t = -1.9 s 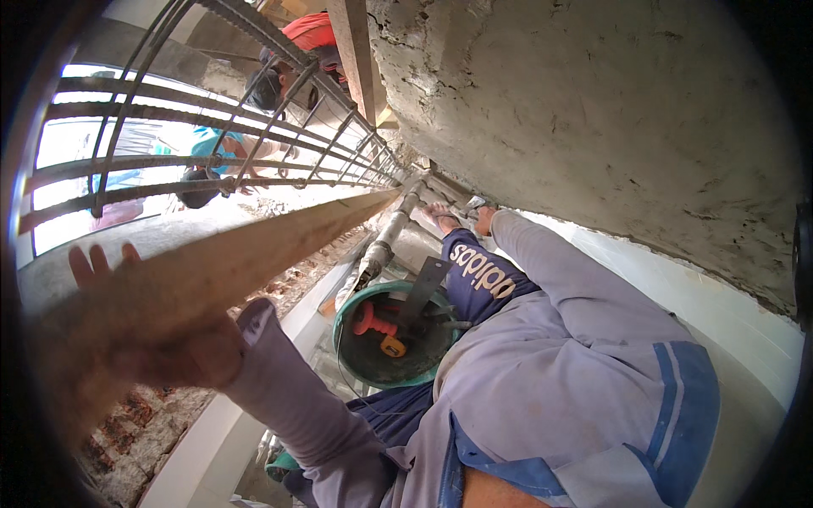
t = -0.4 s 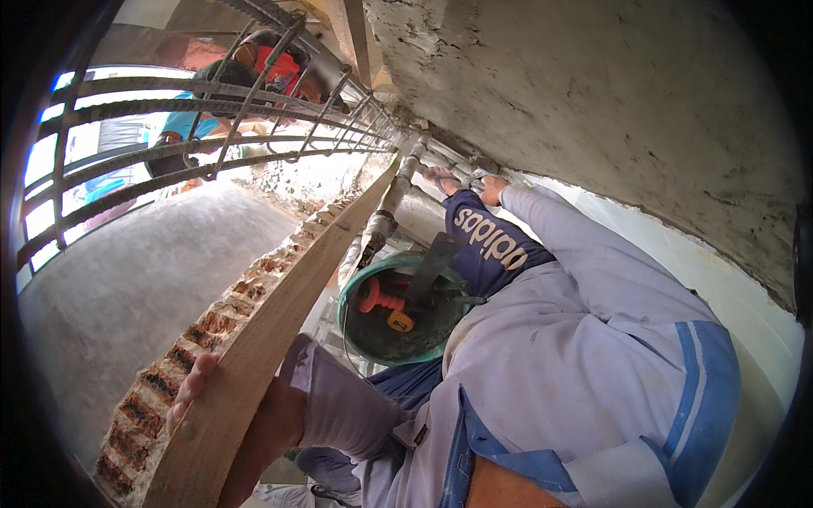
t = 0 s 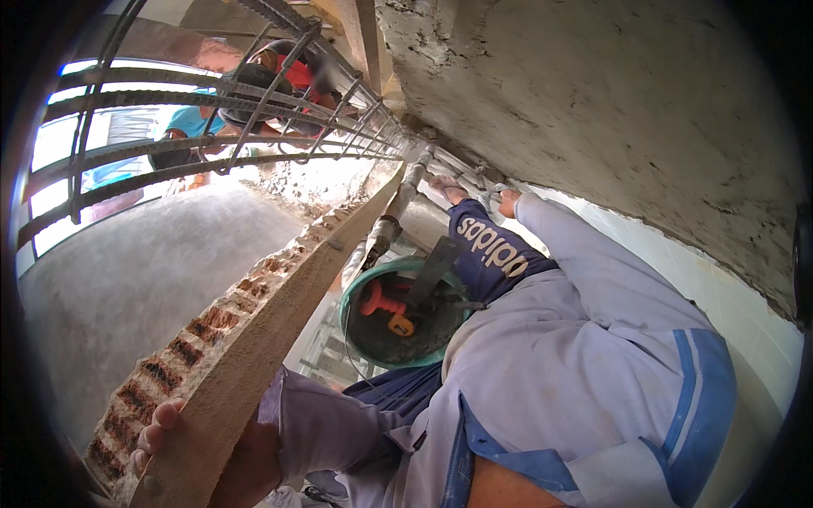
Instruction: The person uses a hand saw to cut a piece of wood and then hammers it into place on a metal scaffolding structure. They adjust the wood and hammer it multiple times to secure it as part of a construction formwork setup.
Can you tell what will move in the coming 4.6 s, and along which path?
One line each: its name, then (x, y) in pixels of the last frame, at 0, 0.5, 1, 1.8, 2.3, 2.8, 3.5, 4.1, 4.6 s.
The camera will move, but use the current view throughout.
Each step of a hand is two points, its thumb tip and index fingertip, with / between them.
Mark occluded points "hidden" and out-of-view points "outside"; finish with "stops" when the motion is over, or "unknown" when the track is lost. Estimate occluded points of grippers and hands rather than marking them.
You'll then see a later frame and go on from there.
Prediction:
long wooden beam: hidden hidden hidden hidden hidden hidden (243, 307) (249, 322) (252, 339)
hatchet hammer with dark handle: (497, 193) (489, 191) (491, 191) (490, 189) (486, 188) (486, 194) (491, 193) (487, 195) (501, 172)
right hand: (500, 207)/(504, 201) (490, 208)/(494, 198) (495, 207)/(499, 196) (493, 206)/(498, 197) (489, 205)/(494, 193) (492, 209)/(494, 199) (497, 206)/(497, 194) (491, 210)/(492, 201) (508, 184)/(511, 175)

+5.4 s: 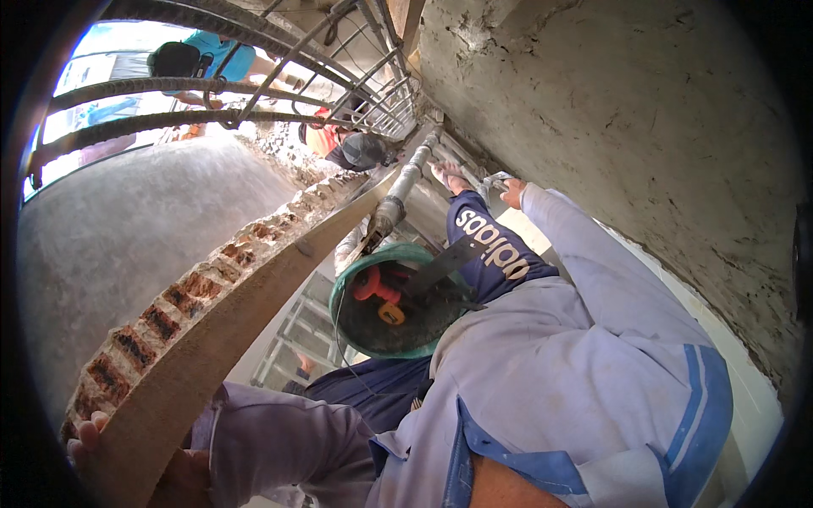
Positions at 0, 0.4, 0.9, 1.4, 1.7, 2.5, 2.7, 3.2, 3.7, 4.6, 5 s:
long wooden beam: (235, 324) (229, 316) (230, 305) (237, 297) (236, 294) (233, 282) (233, 278) (231, 269) (231, 269) (271, 244) (266, 253)
hatchet hammer with dark handle: (499, 183) (495, 188) (496, 188) (493, 190) (492, 189) (492, 189) (493, 187) (491, 187) (491, 188) (328, 187) (315, 193)
right hand: (501, 200)/(506, 186) (497, 204)/(501, 193) (499, 202)/(503, 189) (495, 205)/(500, 192) (494, 206)/(499, 193) (496, 205)/(501, 192) (496, 204)/(499, 193) (493, 204)/(498, 194) (492, 202)/(498, 189) (345, 230)/(340, 182) (339, 227)/(327, 186)

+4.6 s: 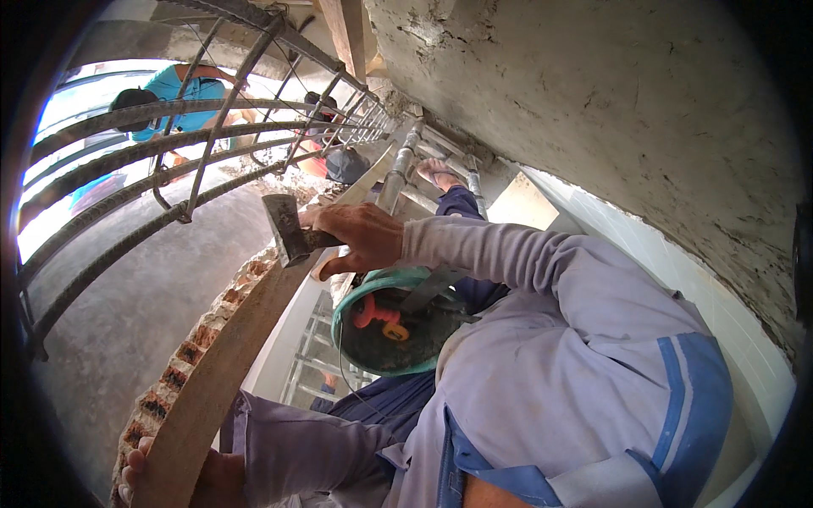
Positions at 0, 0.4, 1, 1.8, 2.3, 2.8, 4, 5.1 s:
long wooden beam: (252, 317) (251, 326) (250, 321) (250, 308) (235, 304) (95, 333) hidden hidden
hatchet hammer with dark handle: (300, 235) (289, 244) (288, 239) (290, 228) (303, 206) (341, 187) (349, 54) hidden
right hand: (327, 273)/(310, 229) (320, 271)/(299, 235) (318, 264)/(300, 229) (320, 255)/(305, 219) (328, 237)/(317, 201) (332, 216)/(329, 184) (287, 83)/(286, 69) unknown

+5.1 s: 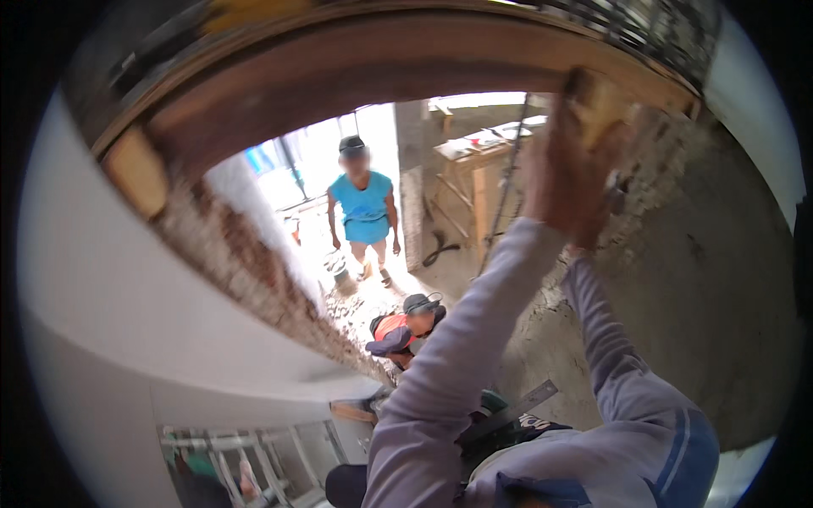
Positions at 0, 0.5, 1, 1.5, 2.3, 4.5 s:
long wooden beam: (592, 114) (575, 204) (590, 190) (582, 188) (595, 210) hidden
hatchet hammer with dark handle: (616, 197) (585, 210) (576, 215) (571, 219) (570, 215) (566, 221)
left hand: (618, 131)/(583, 104) (593, 130)/(560, 111) (600, 139)/(554, 105) (587, 147)/(534, 103) (596, 140)/(565, 115) unknown
right hand: (583, 194)/(600, 190) (572, 196)/(577, 190) (564, 206)/(566, 195) (559, 211)/(560, 198) (558, 207)/(558, 193) (557, 203)/(558, 189)

